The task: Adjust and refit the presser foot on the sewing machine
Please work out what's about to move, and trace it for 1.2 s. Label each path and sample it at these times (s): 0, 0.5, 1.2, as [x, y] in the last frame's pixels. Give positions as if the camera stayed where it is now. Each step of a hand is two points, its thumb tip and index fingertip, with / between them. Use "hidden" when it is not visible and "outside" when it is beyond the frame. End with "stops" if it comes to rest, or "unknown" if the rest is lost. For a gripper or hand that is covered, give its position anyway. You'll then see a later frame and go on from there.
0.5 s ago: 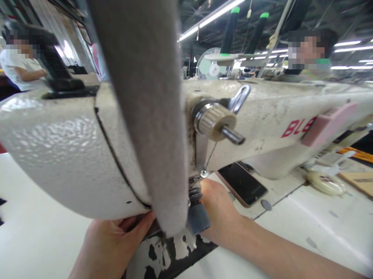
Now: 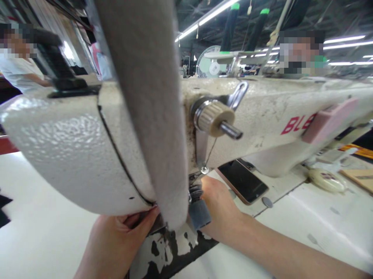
right hand: [188, 204]/[189, 208] [189, 205]/[195, 210] [195, 216]/[201, 222]

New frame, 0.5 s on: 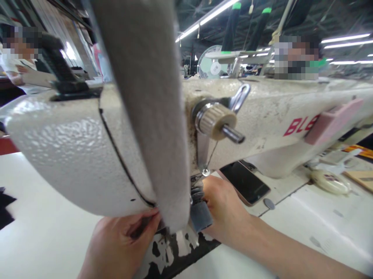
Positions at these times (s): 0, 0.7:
right hand: [191, 206]/[196, 211] [197, 217]/[202, 224]

